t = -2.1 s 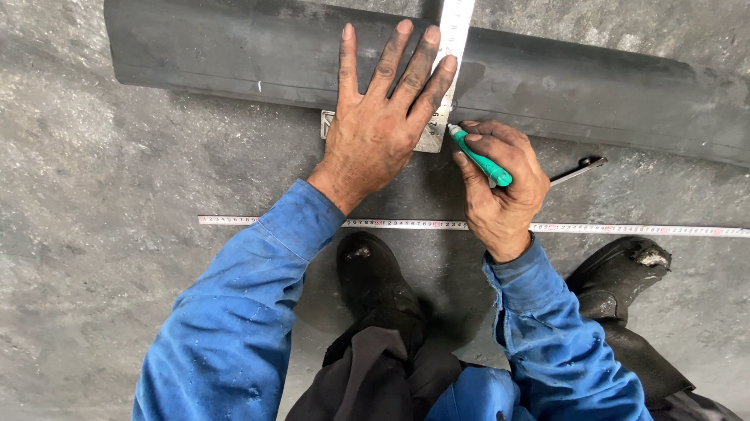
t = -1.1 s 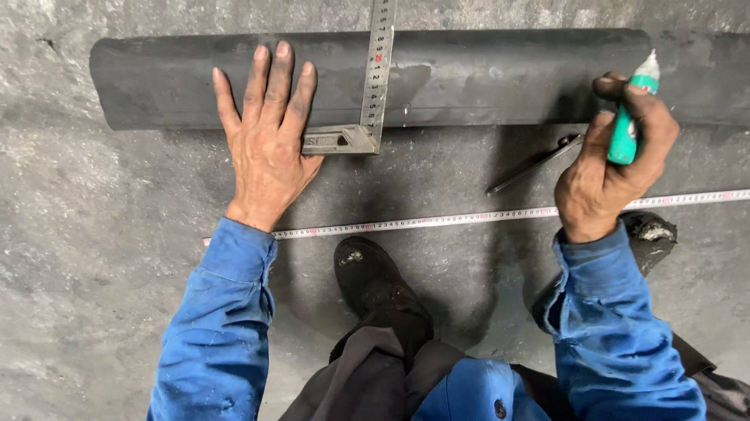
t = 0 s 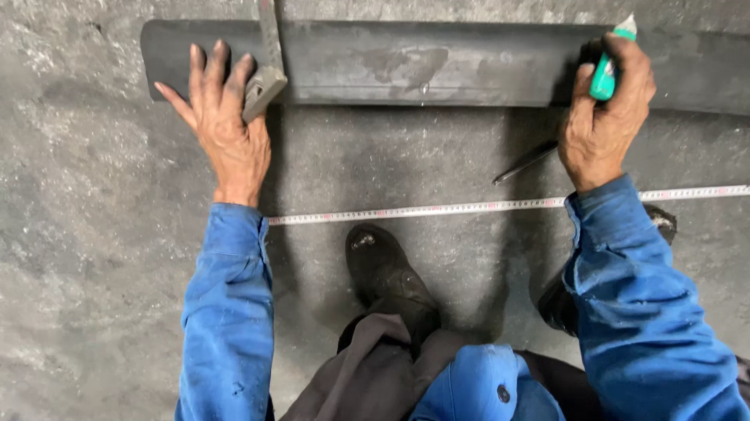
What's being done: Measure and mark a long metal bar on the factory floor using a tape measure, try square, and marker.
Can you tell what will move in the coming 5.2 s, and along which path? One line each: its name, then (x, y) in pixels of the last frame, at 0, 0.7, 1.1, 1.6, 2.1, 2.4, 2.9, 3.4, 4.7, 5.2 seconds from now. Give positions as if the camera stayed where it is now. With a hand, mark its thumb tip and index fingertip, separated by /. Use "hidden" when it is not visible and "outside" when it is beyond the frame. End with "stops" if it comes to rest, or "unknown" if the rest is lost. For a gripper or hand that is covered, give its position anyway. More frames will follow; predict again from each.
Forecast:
long dark metal bar: (475, 64) (480, 72) (484, 74) (491, 68) stops
steel try square: (272, 42) (296, 53) (298, 54) (295, 49) (298, 46) (303, 41) (308, 42) (307, 47) (308, 54) (308, 54)
green marker with white tip: (611, 63) (623, 75) (617, 69) (562, 86) (580, 75) (575, 73) (499, 116) (459, 121) (455, 122) (454, 124)
left hand: (262, 94)/(254, 63) (307, 104)/(265, 59) (307, 104)/(266, 62) (305, 102)/(265, 57) (340, 114)/(269, 55) (358, 109)/(290, 33) (354, 102)/(290, 29) (346, 105)/(285, 27) stops
right hand: (580, 77)/(604, 46) (598, 70)/(608, 66) (596, 72)/(600, 76) (550, 106)/(542, 95) (557, 86)/(558, 74) (552, 90)/(550, 78) (481, 128)/(488, 93) (444, 123)/(452, 106) (439, 126)/(446, 111) (439, 129)/(446, 115)

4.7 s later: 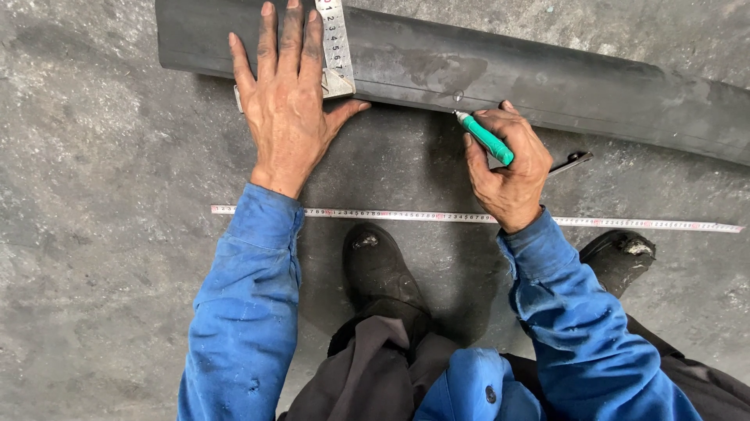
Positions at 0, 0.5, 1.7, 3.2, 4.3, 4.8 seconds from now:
long dark metal bar: (492, 75) (492, 75) (492, 75) (524, 77) (486, 91) (477, 103)
steel try square: (335, 42) (336, 42) (341, 36) (337, 15) outside (338, 4)
green marker with white tip: (484, 137) (483, 138) (631, 113) (609, 84) (594, 9) (594, 36)
left hand: (367, 104)/(313, 13) (369, 104)/(316, 14) (373, 104)/(322, 18) (364, 98)/(322, 4) (374, 83)/(301, 42) (369, 91)/(296, 66)
right hand: (466, 138)/(478, 124) (466, 141)/(477, 129) (597, 113)/(618, 94) (571, 86)/(598, 63) (577, 10)/(587, 3) (581, 28)/(593, 18)

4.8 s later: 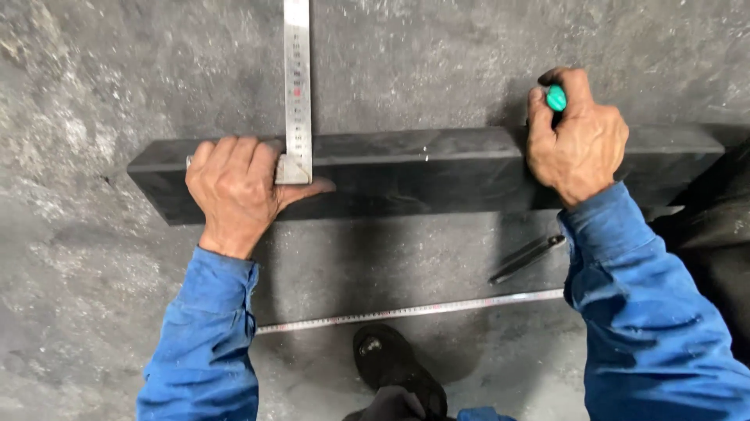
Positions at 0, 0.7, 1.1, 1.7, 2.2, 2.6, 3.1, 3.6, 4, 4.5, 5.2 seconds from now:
steel try square: (298, 111) (311, 111) (318, 115) (396, 121) (401, 119) (397, 109) (397, 111) (398, 111) (394, 114) (396, 116) (391, 126)
green marker with white tip: (555, 98) (560, 88) (558, 83) (556, 88) (549, 93) (462, 61) (456, 67) (458, 64) (452, 71) (452, 72) (471, 206)
left hand: (338, 180)/(267, 169) (350, 211)/(307, 177) (349, 217)/(325, 188) (380, 221)/(381, 209) (378, 214)/(395, 197) (372, 219)/(390, 189) (370, 223)/(392, 195) (367, 219)/(388, 195) (367, 222)/(386, 199) (371, 224)/(389, 200) (378, 212)/(396, 193)
right hand: (540, 92)/(550, 82) (544, 88)/(561, 75) (542, 78)/(560, 64) (538, 80)/(557, 68) (516, 88)/(537, 69) (425, 101)/(439, 47) (421, 110)/(431, 55) (424, 106)/(435, 52) (418, 111)/(430, 60) (418, 110)/(430, 59) (453, 207)/(468, 188)

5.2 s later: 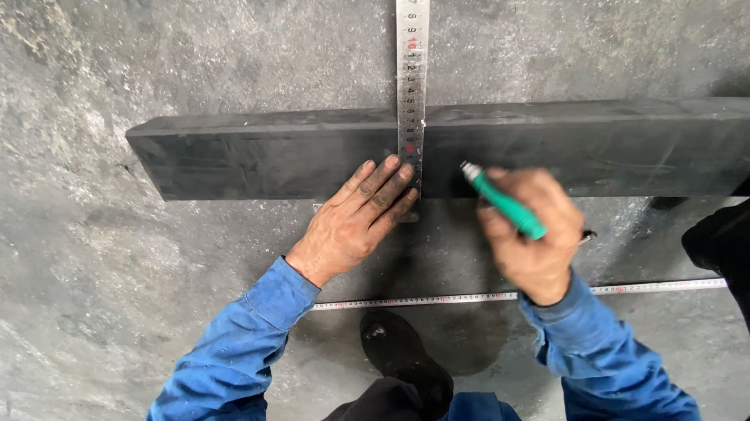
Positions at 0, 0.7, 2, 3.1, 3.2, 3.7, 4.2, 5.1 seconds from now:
long dark metal bar: (457, 150) (457, 150) (457, 150) (467, 138) (468, 127) (473, 130) (481, 130) (461, 133)
steel try square: (410, 115) (431, 120) (432, 122) (224, 100) (220, 84) (215, 67) (282, 76) (433, 103)
green marker with white tip: (504, 202) (470, 227) (471, 227) (550, 133) (556, 122) (557, 127) (562, 122) (556, 120)
left hand: (400, 211)/(419, 189) (420, 205)/(434, 188) (418, 200)/(435, 185) (200, 153)/(197, 134) (209, 151)/(201, 128) (229, 155)/(203, 110) (298, 151)/(274, 122) (393, 186)/(418, 171)
right hand: (484, 204)/(500, 183) (447, 217)/(459, 205) (447, 218)/(456, 209) (527, 128)/(542, 106) (527, 127)/(544, 101) (530, 123)/(550, 98) (536, 118)/(555, 94) (528, 118)/(548, 93)

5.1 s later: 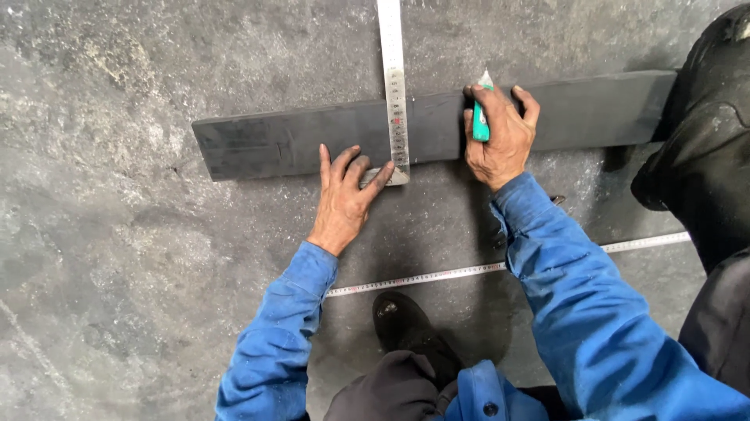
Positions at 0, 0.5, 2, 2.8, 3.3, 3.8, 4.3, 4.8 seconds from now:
steel try square: (397, 115) (398, 114) (380, 110) (386, 116) (379, 132) (386, 122) (388, 128) (394, 131)
green marker with white tip: (482, 109) (478, 107) (411, 88) (418, 93) (469, 144) (450, 170) (446, 180) (429, 193)
left hand: (374, 185)/(392, 168) (370, 187)/(396, 162) (352, 191)/(352, 179) (361, 198)/(359, 196) (354, 192)/(346, 194) (360, 188)/(352, 190) stops
right hand: (463, 110)/(472, 90) (463, 108)/(469, 87) (365, 123)/(401, 65) (376, 129)/(407, 73) (448, 147)/(459, 121) (430, 167)/(437, 157) (426, 175)/(435, 168) (412, 187)/(420, 182)

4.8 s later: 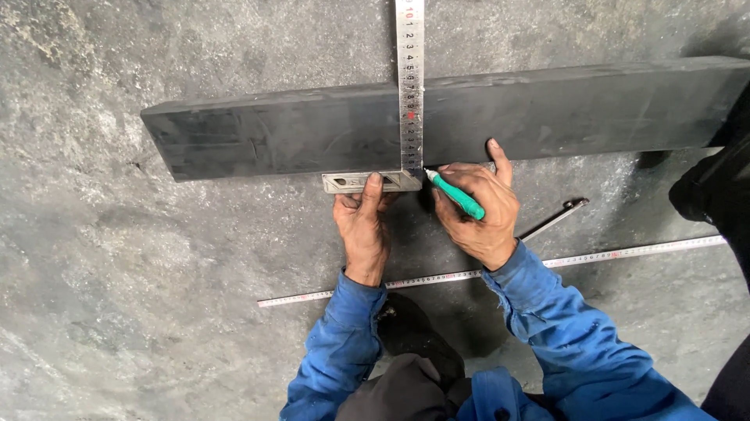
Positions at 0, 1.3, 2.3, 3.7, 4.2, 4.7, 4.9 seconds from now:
long dark metal bar: (451, 120) (451, 120) (474, 113) (480, 103) (485, 99) (491, 84) (488, 87)
steel try square: (411, 105) (414, 106) (370, 102) (319, 81) (361, 166) (206, 201) (394, 108)
green marker with white tip: (455, 194) (451, 197) (527, 111) (525, 66) (521, 61) (534, 22) (534, 16)
left hand: (375, 177)/(363, 172) (378, 176)/(366, 173) (334, 185)/(327, 179) (307, 156)/(243, 131) (230, 193)/(190, 174) (88, 230)/(76, 208) (208, 77)/(205, 27)
right hand: (434, 185)/(445, 180) (430, 185)/(438, 179) (505, 108)/(515, 90) (517, 60)/(527, 37) (513, 54)/(525, 30) (529, 24)/(542, 1) (531, 21)/(546, 0)

